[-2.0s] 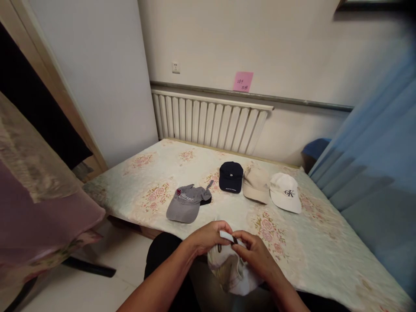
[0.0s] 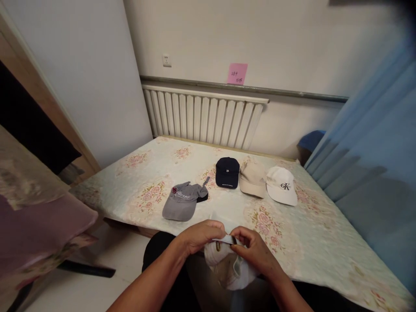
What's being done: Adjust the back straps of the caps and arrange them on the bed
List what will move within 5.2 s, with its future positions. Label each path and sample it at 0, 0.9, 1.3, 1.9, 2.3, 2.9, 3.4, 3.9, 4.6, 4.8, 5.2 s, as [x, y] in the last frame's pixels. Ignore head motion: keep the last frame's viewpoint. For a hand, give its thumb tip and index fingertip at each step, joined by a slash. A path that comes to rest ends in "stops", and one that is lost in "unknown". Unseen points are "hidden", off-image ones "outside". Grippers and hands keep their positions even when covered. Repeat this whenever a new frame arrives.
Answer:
left hand: [223, 238]/[220, 240] [221, 242]/[217, 243] [221, 243]/[218, 242] [222, 243]/[219, 242] [222, 243]/[219, 242] [222, 241]/[220, 241] [221, 240]/[219, 241] [222, 241]/[219, 242] [225, 242]/[223, 242] [231, 248]/[229, 244] [230, 244]/[227, 246]
right hand: [233, 247]/[231, 242] [235, 247]/[232, 240] [235, 247]/[232, 239] [239, 249]/[236, 241] [242, 248]/[237, 243] [238, 248]/[235, 242] [240, 247]/[236, 243] [238, 249]/[235, 245] stops

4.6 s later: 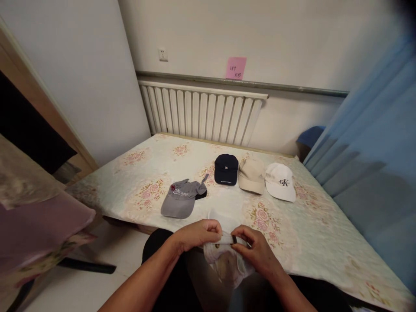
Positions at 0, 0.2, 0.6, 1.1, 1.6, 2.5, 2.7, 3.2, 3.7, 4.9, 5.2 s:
left hand: [222, 239]/[220, 239] [229, 245]/[227, 241] [227, 241]/[225, 243] [227, 241]/[225, 242] [222, 237]/[220, 237] [217, 232]/[214, 231] [216, 232]/[213, 232] [218, 226]/[212, 230] [221, 229]/[222, 233] [219, 237]/[221, 238] [219, 235]/[221, 237]
right hand: [235, 245]/[233, 240] [233, 246]/[231, 240] [234, 246]/[233, 243] [232, 246]/[232, 242] [233, 251]/[230, 245] [241, 236]/[236, 238] [240, 237]/[236, 239] [239, 237]/[236, 240] [240, 237]/[237, 240] [238, 237]/[236, 241] [237, 238]/[235, 242]

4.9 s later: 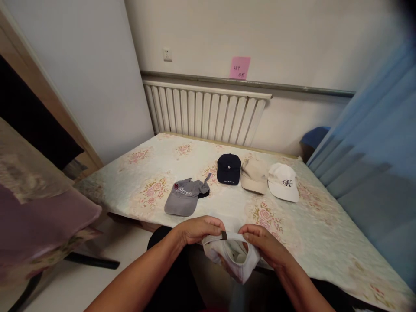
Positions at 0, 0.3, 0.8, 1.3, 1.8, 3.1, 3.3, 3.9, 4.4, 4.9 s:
white cap with metal buckle: [233, 255] [234, 256] [232, 263] [232, 265] [231, 263] [232, 265] [232, 268] [233, 268] [234, 267] [233, 263]
left hand: [223, 234]/[225, 235] [223, 232]/[225, 234] [227, 238]/[227, 240] [227, 250]/[227, 248] [228, 246]/[227, 243] [230, 244]/[233, 241] [229, 246]/[234, 241] [232, 246]/[235, 241] [234, 244]/[234, 240] [230, 240]/[229, 236]
right hand: [242, 235]/[240, 239] [240, 236]/[239, 240] [232, 245]/[230, 245] [230, 246]/[233, 248] [229, 243]/[234, 246] [231, 244]/[238, 251] [232, 245]/[241, 251] [235, 244]/[241, 252] [237, 243]/[240, 250] [243, 247]/[238, 246]

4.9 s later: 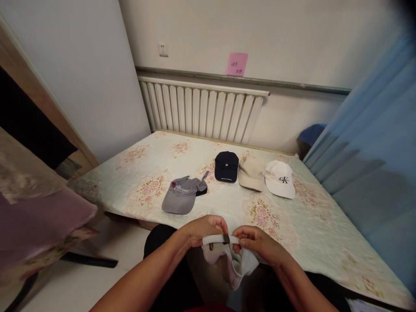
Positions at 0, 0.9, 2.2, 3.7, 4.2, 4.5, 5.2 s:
white cap with metal buckle: [230, 259] [231, 254] [231, 255] [241, 248] [247, 214] [251, 210] [249, 202]
left hand: [227, 237]/[226, 233] [220, 223]/[225, 229] [223, 231]/[226, 229] [235, 227]/[234, 225] [246, 197]/[248, 194] [250, 199]/[251, 193] [243, 193]/[241, 188]
right hand: [240, 244]/[235, 243] [243, 231]/[240, 235] [246, 229]/[242, 233] [255, 214]/[253, 214] [262, 229]/[259, 231] [246, 234]/[244, 232] [239, 223]/[240, 210]

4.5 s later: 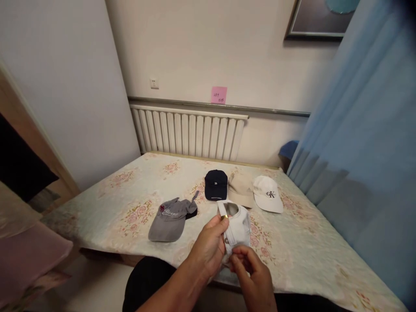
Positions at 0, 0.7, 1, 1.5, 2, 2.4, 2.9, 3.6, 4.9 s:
white cap with metal buckle: [235, 230] [233, 222] [233, 230] [223, 226] [221, 235] [219, 239] [217, 244] [217, 248] [217, 250]
left hand: [232, 219]/[234, 213] [226, 213]/[224, 209] [223, 220]/[219, 218] [222, 247]/[221, 251] [216, 248]/[215, 249] [215, 248]/[212, 252] [212, 243]/[208, 250] [210, 251]/[206, 256] [212, 257]/[207, 259]
right hand: [233, 256]/[231, 255] [225, 246]/[226, 231] [240, 222]/[235, 223] [227, 223]/[226, 224] [218, 238]/[215, 230] [218, 239]/[214, 233] [216, 245]/[212, 233] [213, 249]/[212, 239] [217, 249]/[212, 239]

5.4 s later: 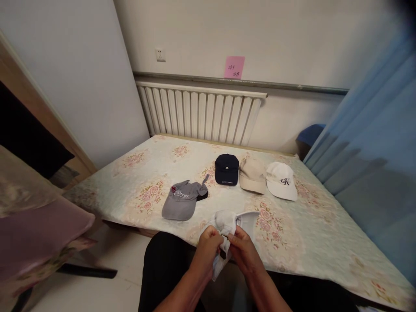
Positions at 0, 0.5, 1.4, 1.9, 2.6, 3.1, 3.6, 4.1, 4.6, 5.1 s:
left hand: [223, 241]/[218, 242] [220, 240]/[215, 241] [222, 246]/[218, 244] [219, 247]/[218, 240] [219, 248]/[222, 243] [215, 256]/[219, 240] [212, 247]/[214, 247] [217, 247]/[220, 246] [218, 249]/[222, 231] [220, 243]/[224, 231]
right hand: [229, 235]/[224, 222] [224, 238]/[220, 228] [225, 235]/[220, 225] [225, 237]/[221, 226] [220, 238]/[222, 241] [218, 236]/[218, 239] [219, 235]/[218, 235] [224, 235]/[225, 237] [229, 232]/[229, 237] [230, 231]/[229, 236]

